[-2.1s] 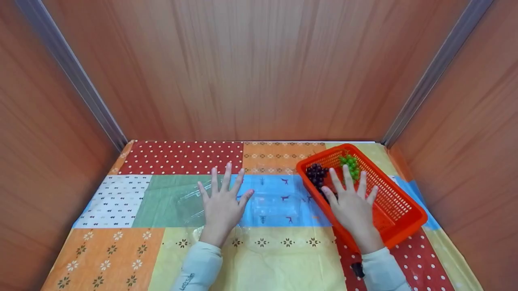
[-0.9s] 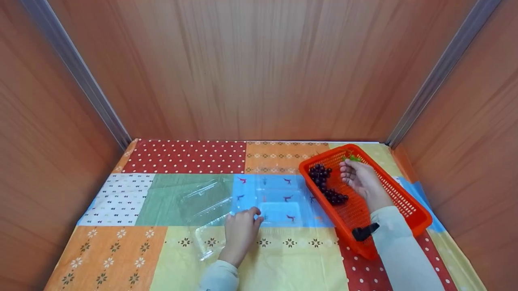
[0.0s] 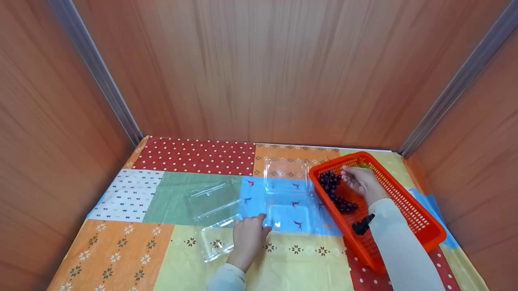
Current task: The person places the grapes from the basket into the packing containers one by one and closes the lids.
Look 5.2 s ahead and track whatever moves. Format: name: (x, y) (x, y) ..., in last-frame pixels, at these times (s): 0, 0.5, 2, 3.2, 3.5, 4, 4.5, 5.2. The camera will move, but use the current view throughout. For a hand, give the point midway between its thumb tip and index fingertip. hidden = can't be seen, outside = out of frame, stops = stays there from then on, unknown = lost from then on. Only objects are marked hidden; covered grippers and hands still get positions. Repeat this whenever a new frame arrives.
dark purple grape bunch: (334, 191) (334, 191) (334, 191) (328, 189) (326, 188) (316, 195) (307, 208) (298, 209)
right hand: (339, 166) (341, 166) (332, 167) (336, 164) (335, 161) (329, 164) (323, 171) (303, 182)

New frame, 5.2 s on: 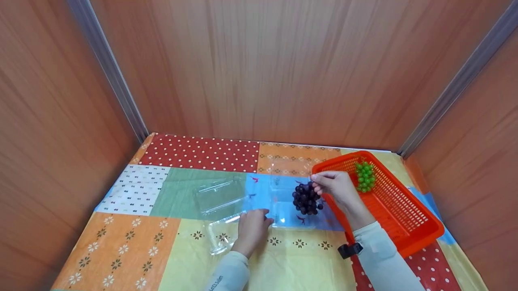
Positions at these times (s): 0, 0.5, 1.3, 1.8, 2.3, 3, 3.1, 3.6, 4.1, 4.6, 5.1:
dark purple grape bunch: (307, 199) (300, 210) (295, 205) (297, 207) (293, 210) (286, 212) stops
clear plastic clamshell container: (294, 198) (294, 198) (294, 198) (293, 199) (291, 199) (289, 200) (287, 199) (279, 200) (280, 202) (280, 211) (283, 216)
left hand: (268, 216) (268, 217) (268, 217) (267, 214) (267, 219) (261, 208) (258, 203) (252, 196) (251, 190) (253, 193) (254, 202)
right hand: (308, 177) (294, 191) (297, 196) (304, 206) (297, 208) (311, 198) (310, 198) (302, 197) (302, 198) (307, 196) (310, 207)

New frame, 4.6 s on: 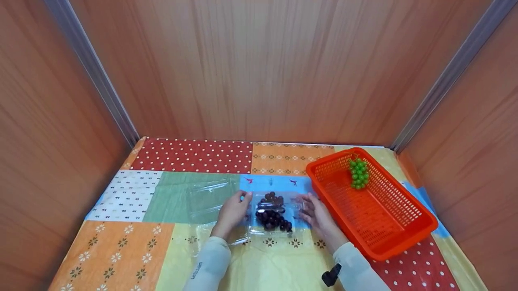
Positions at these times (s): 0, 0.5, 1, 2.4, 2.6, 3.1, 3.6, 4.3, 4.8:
clear plastic clamshell container: (274, 211) (278, 216) stops
left hand: (247, 194) (248, 203) (252, 218) (251, 221) (252, 220) (237, 219) (170, 234) (182, 239) (183, 239)
right hand: (301, 195) (305, 206) (309, 216) (304, 222) (304, 223) (313, 223) (331, 202) (351, 172) (358, 163)

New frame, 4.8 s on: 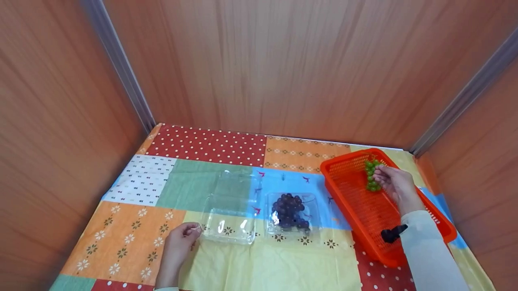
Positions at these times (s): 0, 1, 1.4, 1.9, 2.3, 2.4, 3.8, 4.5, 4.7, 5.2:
green grape bunch: (372, 175) (372, 175) (372, 175) (372, 175) (372, 175) (372, 175) (369, 180) (371, 176) (371, 177) (356, 176)
left hand: (195, 227) (197, 232) (198, 233) (198, 233) (198, 233) (198, 233) (198, 233) (206, 232) stops
right hand: (376, 164) (373, 154) (368, 151) (365, 151) (363, 152) (363, 153) (360, 154) (365, 158) (367, 156) (364, 154)

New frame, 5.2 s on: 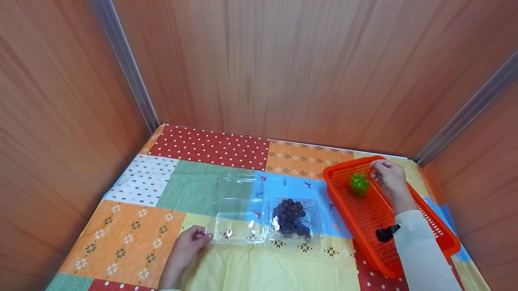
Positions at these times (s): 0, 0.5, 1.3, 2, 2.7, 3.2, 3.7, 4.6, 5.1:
green grape bunch: (359, 184) (349, 187) (338, 183) (286, 195) (266, 196) (247, 214) (236, 218) (238, 214) (238, 214)
left hand: (206, 236) (206, 237) (207, 237) (207, 236) (207, 236) (206, 237) (207, 237) (204, 210) (209, 201)
right hand: (367, 161) (362, 158) (345, 155) (302, 162) (267, 169) (241, 189) (230, 205) (259, 192) (260, 195)

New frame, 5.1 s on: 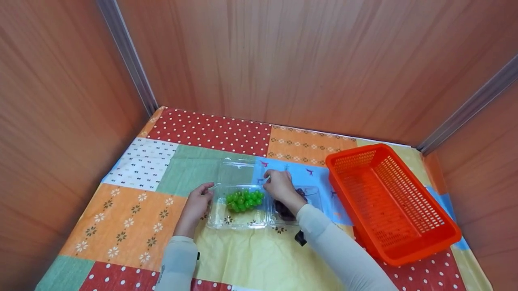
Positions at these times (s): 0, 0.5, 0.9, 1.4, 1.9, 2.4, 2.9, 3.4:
clear plastic clamshell container: (240, 194) (236, 193) (236, 190) (236, 200) (234, 206) stops
left hand: (209, 187) (205, 189) (205, 190) (202, 189) (198, 191) (198, 206) (203, 210) (203, 210)
right hand: (261, 181) (259, 179) (262, 173) (258, 178) (254, 189) (253, 194) (256, 198) (256, 198)

